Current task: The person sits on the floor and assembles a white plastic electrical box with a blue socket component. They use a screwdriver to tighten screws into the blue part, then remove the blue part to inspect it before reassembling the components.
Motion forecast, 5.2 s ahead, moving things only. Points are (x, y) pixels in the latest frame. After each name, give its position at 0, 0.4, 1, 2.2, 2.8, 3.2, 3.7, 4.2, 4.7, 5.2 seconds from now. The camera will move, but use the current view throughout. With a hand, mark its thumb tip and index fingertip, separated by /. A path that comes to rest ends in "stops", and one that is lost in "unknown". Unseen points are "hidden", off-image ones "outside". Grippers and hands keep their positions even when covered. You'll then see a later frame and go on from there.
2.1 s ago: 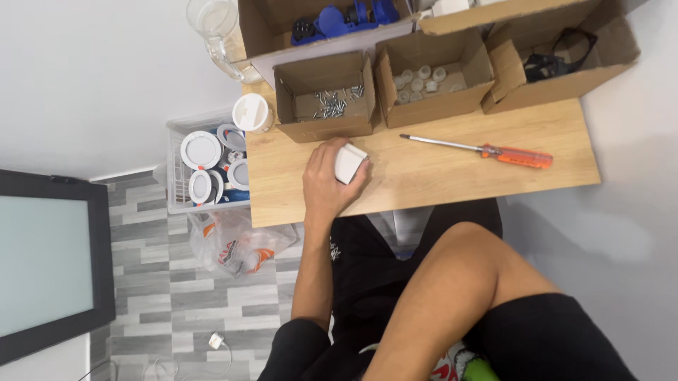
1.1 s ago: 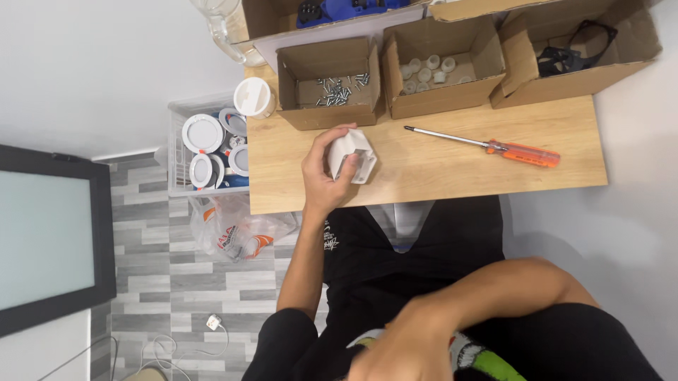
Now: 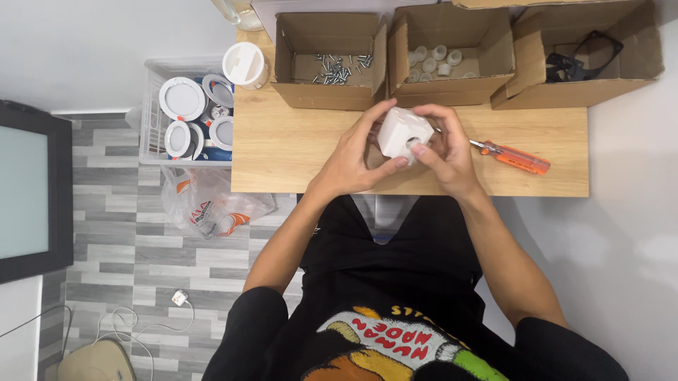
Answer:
white plastic electrical box: (405, 135) (398, 138) (406, 138) (398, 142) (399, 140) (401, 142) (401, 143) (401, 141) (423, 116) hidden
left hand: (408, 161)/(393, 98) (401, 166)/(389, 112) (399, 160)/(386, 108) (392, 163)/(390, 116) (393, 161)/(389, 150) (393, 155)/(389, 115) (400, 168)/(394, 124) (399, 161)/(394, 122) (397, 156)/(379, 119) (397, 154)/(392, 133)
right hand: (416, 144)/(422, 106) (418, 151)/(421, 108) (411, 159)/(423, 109) (414, 158)/(417, 109) (420, 143)/(411, 116) (416, 158)/(416, 127) (417, 150)/(416, 111) (402, 166)/(416, 116) (421, 130)/(436, 78) unknown

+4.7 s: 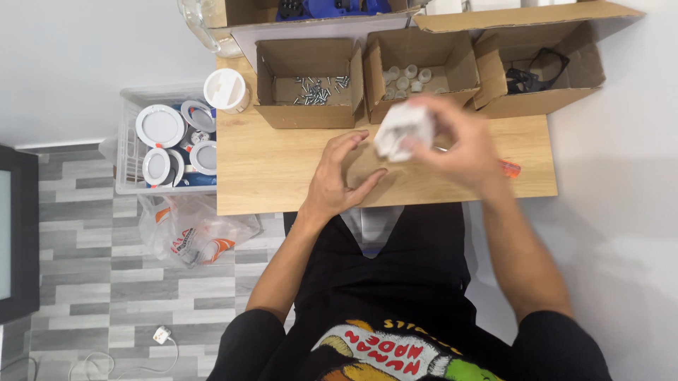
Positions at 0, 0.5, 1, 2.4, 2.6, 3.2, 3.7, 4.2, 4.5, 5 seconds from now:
white electrical box with blue socket: hidden hidden hidden hidden hidden hidden (159, 132) (340, 172) (360, 174) (360, 174)
small translucent white plastic plug: hidden hidden hidden hidden hidden hidden hidden (334, 168) (354, 172) (353, 173)
left hand: (383, 170)/(364, 137) (383, 169)/(376, 148) (379, 171)/(375, 159) (249, 151)/(243, 144) (250, 149)/(244, 145) (221, 143)/(219, 143) (142, 127)/(141, 104) (348, 192)/(328, 158) (364, 193)/(349, 165) (358, 180)/(361, 167)

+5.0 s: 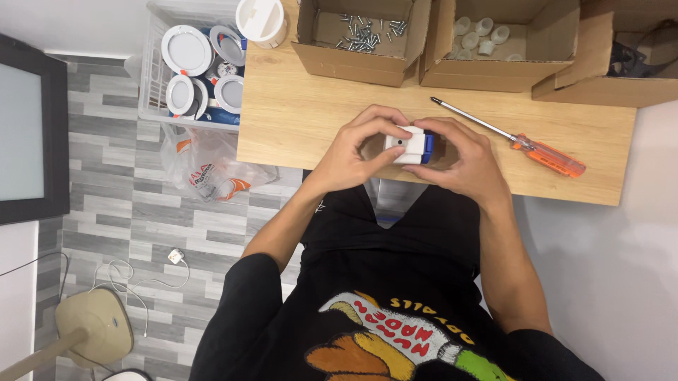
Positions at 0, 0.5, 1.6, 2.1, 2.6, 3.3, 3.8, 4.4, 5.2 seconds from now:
small translucent white plastic plug: (400, 142) (400, 142) (401, 139) (402, 138) (401, 138) (418, 114) (434, 93) (522, 34) hidden
left hand: (405, 152)/(412, 137) (409, 158)/(412, 130) (407, 154)/(404, 128) (405, 151)/(399, 123) (401, 152)/(418, 125) (412, 137)/(416, 120) (449, 109)/(442, 90) (520, 40)/(507, 30) (494, 86)/(498, 81)

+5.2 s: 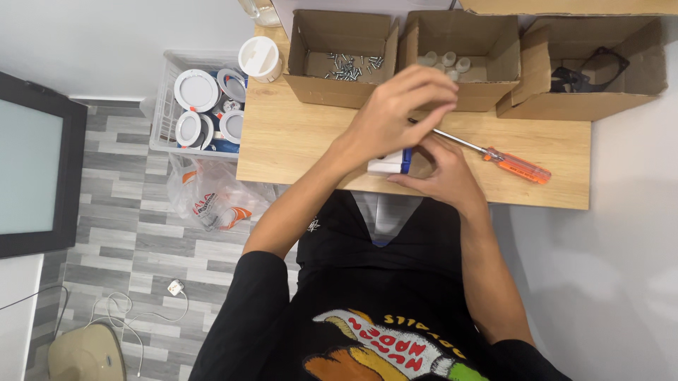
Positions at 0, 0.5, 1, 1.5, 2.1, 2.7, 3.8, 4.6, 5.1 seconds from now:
orange-handled screwdriver: (490, 155) (490, 155) (503, 167) (512, 198) (500, 196) (498, 194) stops
left hand: (450, 106)/(452, 102) (414, 178)/(412, 154) (409, 175)/(406, 151) stops
right hand: (390, 177)/(404, 141) (494, 174)/(514, 161) (513, 178)/(530, 174) (550, 204)/(557, 200) (536, 202)/(543, 197) (540, 186)/(537, 198) (521, 196)/(517, 190) (522, 198)/(528, 189) (529, 187)/(517, 190)

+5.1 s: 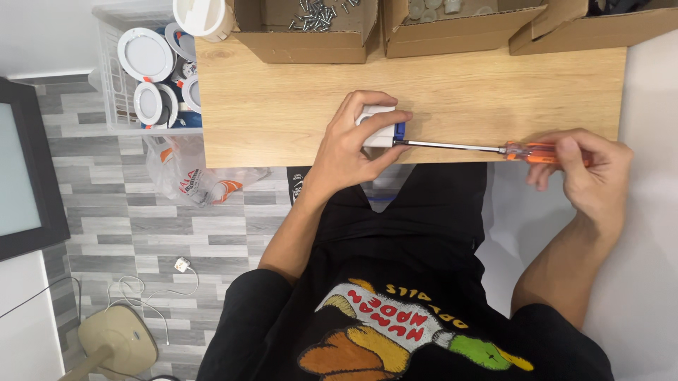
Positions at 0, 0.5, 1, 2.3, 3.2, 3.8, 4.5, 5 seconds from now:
orange-handled screwdriver: (512, 150) (518, 148) (517, 151) (512, 155) (514, 156) (515, 158) (500, 154) (451, 165)
small metal screw: hidden (397, 141) (398, 141) (397, 143) (398, 143) (398, 143) (380, 133) hidden
left hand: (408, 143)/(408, 116) (409, 143)/(408, 116) (409, 143)/(408, 117) (406, 143)/(406, 117) (405, 144)/(405, 117) (404, 144)/(406, 118) (391, 152)/(389, 116) (345, 149)/(374, 145)
right hand: (555, 140)/(538, 142) (537, 161)/(569, 140) (545, 159)/(556, 146) (555, 151)/(537, 147) (547, 162)/(546, 148) (545, 167)/(549, 154) (523, 173)/(537, 164) (465, 186)/(476, 165)

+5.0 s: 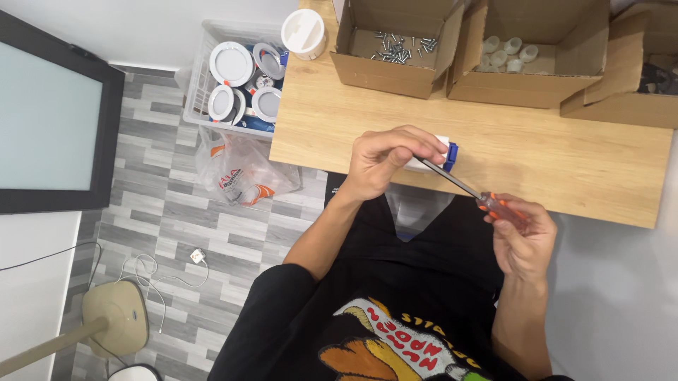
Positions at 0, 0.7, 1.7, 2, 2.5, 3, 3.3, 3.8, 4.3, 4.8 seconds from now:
orange-handled screwdriver: (488, 202) (538, 204) (582, 203) (565, 200) (553, 202) (546, 204) (547, 203) (550, 199) (550, 206) (546, 203)
left hand: (410, 153)/(432, 157) (407, 35)/(424, 19) (445, 167)/(456, 129) (454, 183)/(450, 156) (451, 179)/(450, 153) stops
right hand: (499, 223)/(512, 206) (552, 226)/(564, 213) (636, 227)/(630, 217) (618, 216)/(614, 211) (605, 211)/(599, 209) (600, 211)/(586, 214) (589, 212)/(589, 208) (572, 213)/(590, 219) (583, 212)/(587, 203) (595, 207)/(576, 200)

